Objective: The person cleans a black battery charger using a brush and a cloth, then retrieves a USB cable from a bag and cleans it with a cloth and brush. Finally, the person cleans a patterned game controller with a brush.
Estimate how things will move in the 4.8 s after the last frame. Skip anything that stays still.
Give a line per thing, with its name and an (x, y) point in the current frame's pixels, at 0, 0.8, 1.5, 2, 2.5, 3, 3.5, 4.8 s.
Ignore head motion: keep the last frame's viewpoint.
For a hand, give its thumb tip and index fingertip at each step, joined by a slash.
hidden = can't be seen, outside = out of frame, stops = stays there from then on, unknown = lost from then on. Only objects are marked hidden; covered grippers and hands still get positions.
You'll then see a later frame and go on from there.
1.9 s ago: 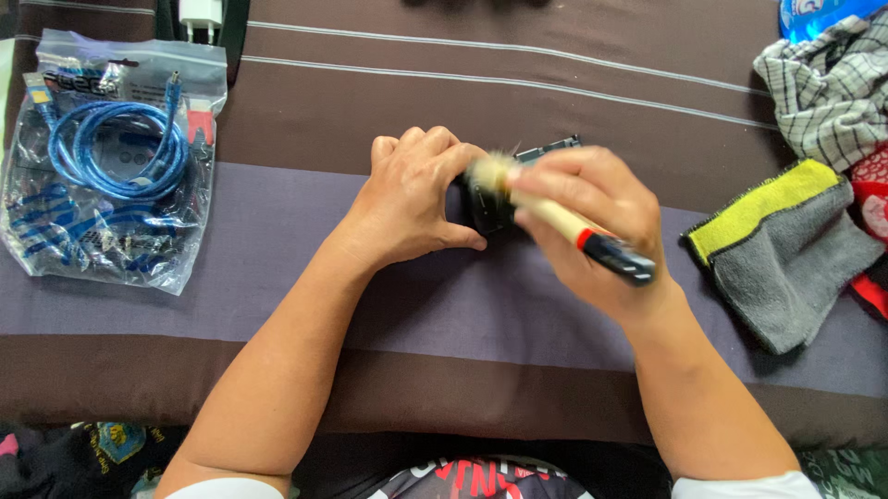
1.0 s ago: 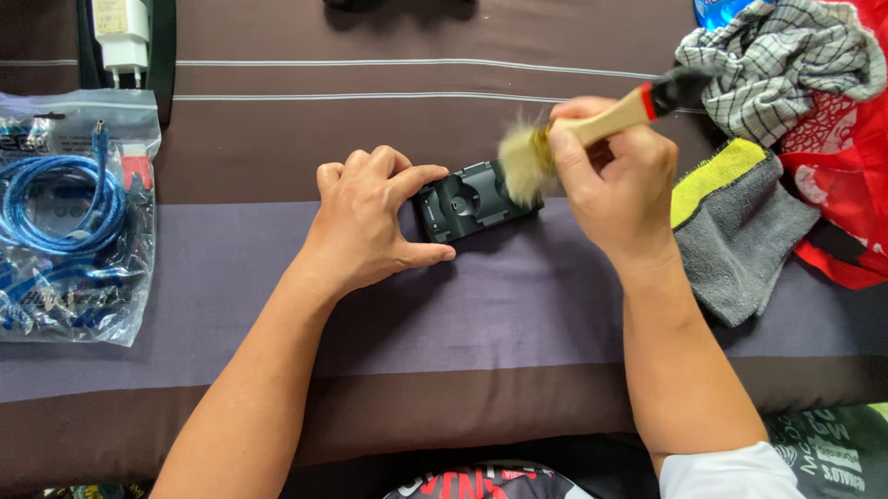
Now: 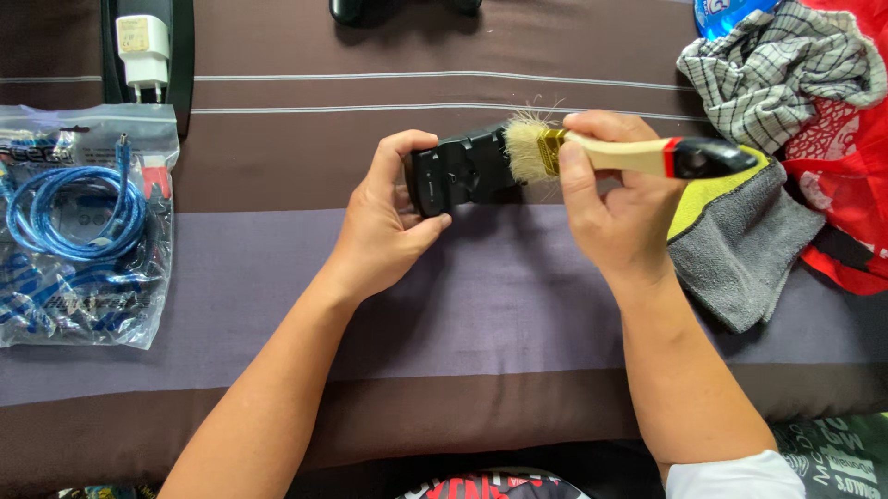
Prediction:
black battery charger: (469, 171) (476, 171) (456, 148) (459, 150) (449, 147) (474, 165) (431, 167) (385, 156)
wooden-handled paintbrush: (622, 155) (640, 151) (547, 204) (509, 246) (594, 203) (595, 197) (523, 286) (597, 222)
left hand: (448, 217)/(434, 142) (449, 218)/(468, 150) (390, 152)/(416, 123) (383, 157)/(421, 138) (431, 193)/(426, 131) (456, 221)/(451, 152) (395, 155)/(417, 105) (326, 145)/(393, 118)
right hand: (569, 144)/(572, 132) (582, 136)/(590, 110) (501, 214)/(503, 204) (464, 240)/(463, 216) (538, 189)/(550, 161) (544, 176)/(561, 146) (469, 258)/(467, 240) (528, 207)/(532, 176)

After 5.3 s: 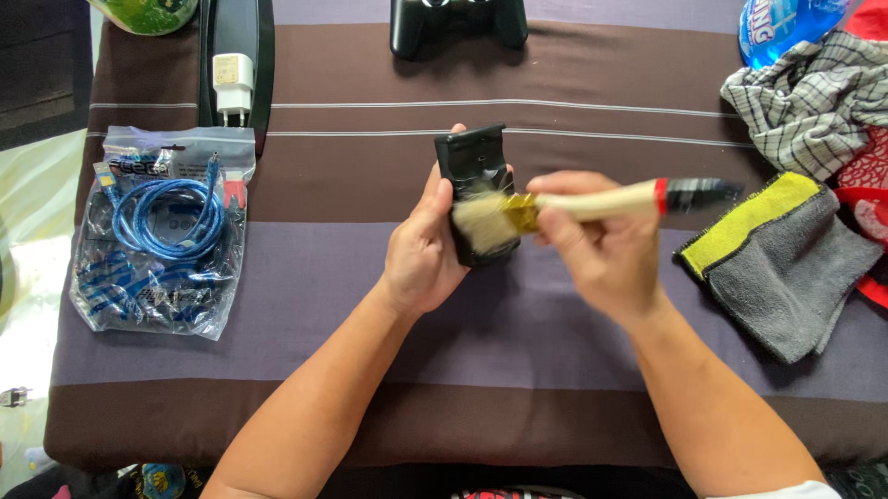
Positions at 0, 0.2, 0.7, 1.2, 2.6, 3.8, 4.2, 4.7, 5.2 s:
black battery charger: (477, 193) (474, 198) (483, 218) (497, 217) (467, 198) (502, 197) (467, 181) (427, 167) (460, 210)
wooden-handled paintbrush: (594, 207) (659, 180) (613, 236) (682, 184) (627, 200) (686, 161) (617, 194) (617, 204) (594, 239)
left hand: (440, 176)/(463, 129) (434, 172)/(460, 134) (435, 187)/(478, 139) (496, 221)/(484, 155) (430, 186)/(479, 157) (498, 239)/(505, 163) (460, 198)/(451, 133) (373, 159)/(421, 123) (439, 175)/(468, 159)
right hand: (555, 206)/(550, 184) (600, 175)/(600, 152) (565, 221)/(571, 192) (629, 174)/(638, 143) (575, 202)/(573, 178) (664, 157)/(648, 134) (579, 194)/(569, 171) (570, 212)/(558, 197) (552, 234)/(554, 196)

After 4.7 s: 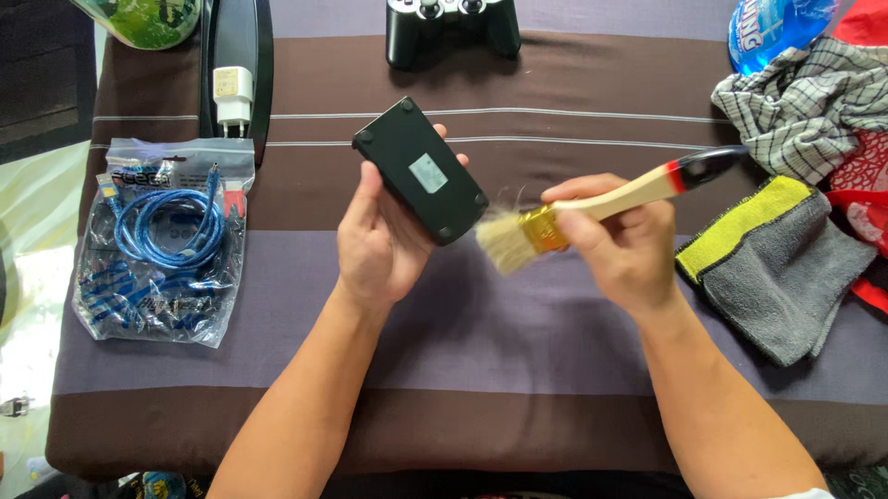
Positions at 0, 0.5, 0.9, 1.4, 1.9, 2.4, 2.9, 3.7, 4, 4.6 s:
black battery charger: (420, 171) (455, 213) (428, 191) (431, 183) (467, 210) (484, 230) (449, 201) (423, 187) (433, 183) (469, 208)
wooden-handled paintbrush: (610, 204) (586, 240) (637, 207) (593, 214) (621, 217) (592, 240) (549, 256) (558, 250) (539, 270) (650, 146)
left hand: (366, 163)/(414, 127) (433, 178)/(462, 161) (399, 170)/(446, 170) (381, 163)/(447, 144) (420, 174)/(484, 172) (460, 194)/(490, 162) (410, 163)/(460, 161) (372, 164)/(437, 159) (395, 163)/(425, 150) (459, 194)/(467, 164)
right hand: (564, 213)/(552, 197) (545, 235)/(546, 197) (586, 208)/(603, 180) (538, 208)/(543, 193) (558, 203)/(566, 189) (538, 229)/(547, 206) (507, 251)/(513, 235) (511, 242)/(515, 225) (506, 266)/(505, 243) (612, 158)/(623, 149)

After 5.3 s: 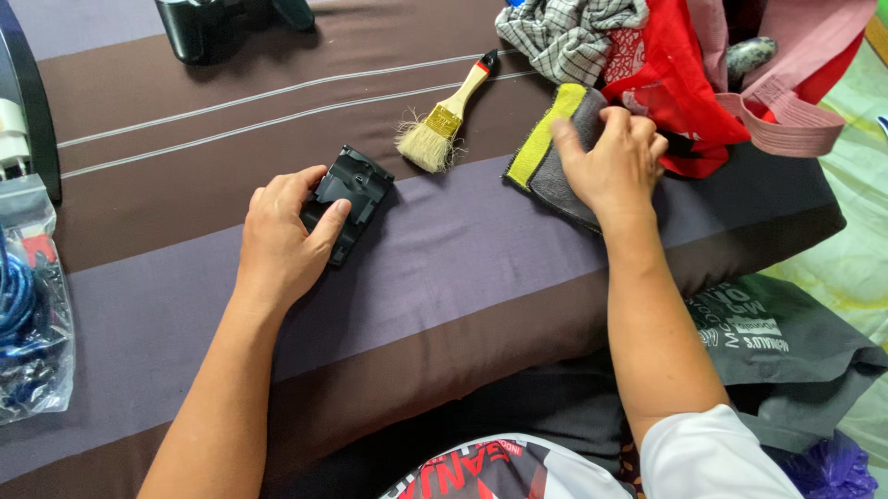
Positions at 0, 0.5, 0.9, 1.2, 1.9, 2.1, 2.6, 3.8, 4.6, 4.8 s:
black battery charger: (347, 202) (340, 212) (340, 212) hidden hidden hidden hidden (296, 189) (299, 251) (288, 217)
grey and yellow microfiber cloth: (572, 155) (589, 156) (351, 114) (328, 186) (319, 199) (337, 221) (328, 216) (377, 152) (271, 209) (259, 241)
left hand: (346, 204)/(323, 168) (328, 198)/(298, 147) (336, 139)/(347, 79) (240, 144)/(293, 124) (251, 159)/(300, 155) (282, 160)/(296, 159) (339, 185)/(337, 155) (263, 166)/(301, 123) (256, 186)/(317, 170) (250, 190)/(300, 157)
right hand: (572, 124)/(611, 118) (601, 128)/(626, 123) (359, 176)/(362, 114) (382, 91)/(369, 67) (369, 169)/(356, 142) (363, 183)/(348, 157) (355, 174)/(352, 144) (375, 138)/(395, 96) (291, 227)/(259, 188) (297, 255)/(256, 223)

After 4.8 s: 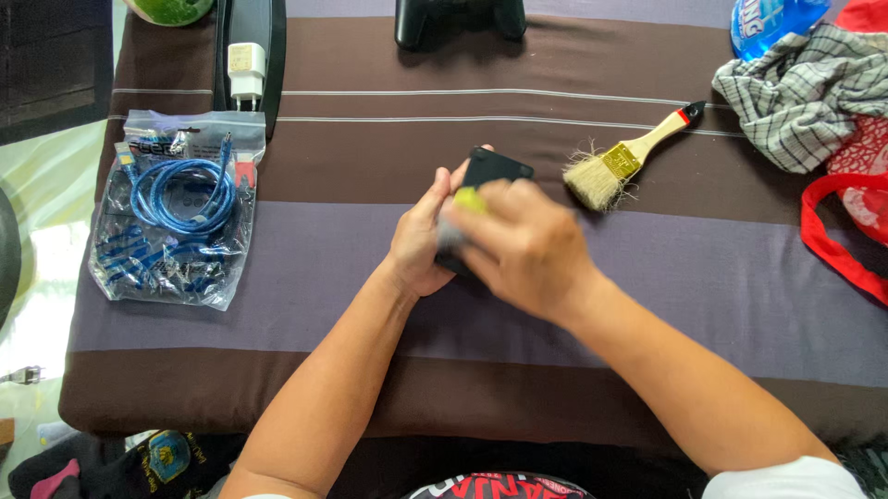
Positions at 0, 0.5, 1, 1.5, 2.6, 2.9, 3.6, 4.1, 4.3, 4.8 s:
black battery charger: (480, 208) (478, 202) (456, 181) (443, 168) (443, 168) (443, 168) (443, 168) (443, 168) (443, 168) (505, 205)
grey and yellow microfiber cloth: (465, 225) (491, 229) (573, 214) (529, 227) (516, 234) (519, 232) (509, 238) (508, 258) (646, 179) (567, 177)
left hand: (439, 172)/(488, 154) (439, 166)/(479, 139) (465, 172)/(449, 125) (503, 207)/(494, 146) (468, 181)/(469, 192) (467, 190)/(464, 197) (460, 194)/(510, 191) (408, 187)/(431, 115) (437, 170)/(395, 147) (507, 225)/(494, 165)
right hand: (468, 243)/(451, 205) (492, 248)/(482, 216) (609, 126)/(557, 134) (571, 165)/(513, 164) (572, 175)/(546, 166) (579, 165)/(549, 168) (515, 234)/(537, 203) (520, 240)/(494, 218) (660, 159)/(659, 123) (549, 184)/(593, 157)

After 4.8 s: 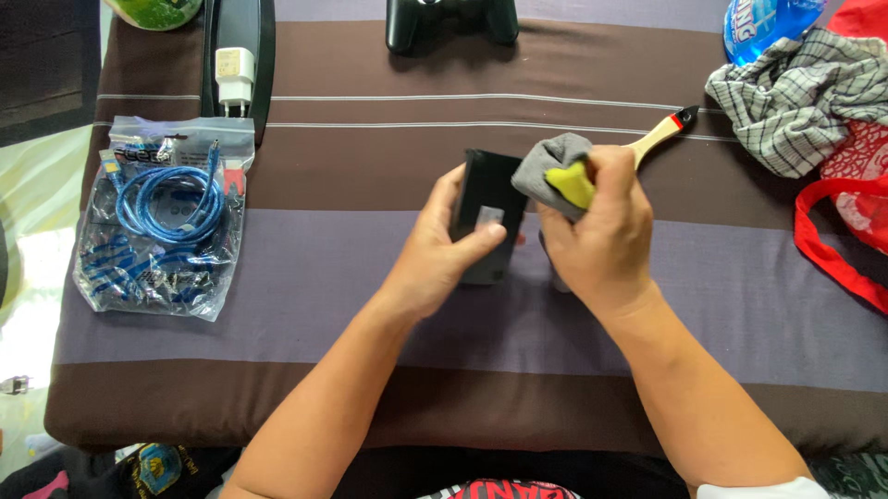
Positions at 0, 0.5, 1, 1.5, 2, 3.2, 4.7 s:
black battery charger: (488, 215) (501, 229) (460, 199) (509, 248) (461, 199) (476, 211) (462, 222)
grey and yellow microfiber cloth: (558, 183) (520, 174) (475, 227) (516, 197) (469, 240) (476, 235) (483, 194)
left hand: (498, 231)/(486, 170) (471, 201)/(487, 161) (410, 173)/(442, 132) (478, 203)/(506, 166) (408, 179)/(435, 133) (429, 178)/(472, 143) (413, 187)/(448, 146)
right hand: (540, 190)/(584, 163) (499, 185)/(515, 158) (484, 246)/(478, 213) (509, 195)/(518, 170) (477, 252)/(470, 225) (493, 251)/(480, 224) (471, 224)/(459, 191)

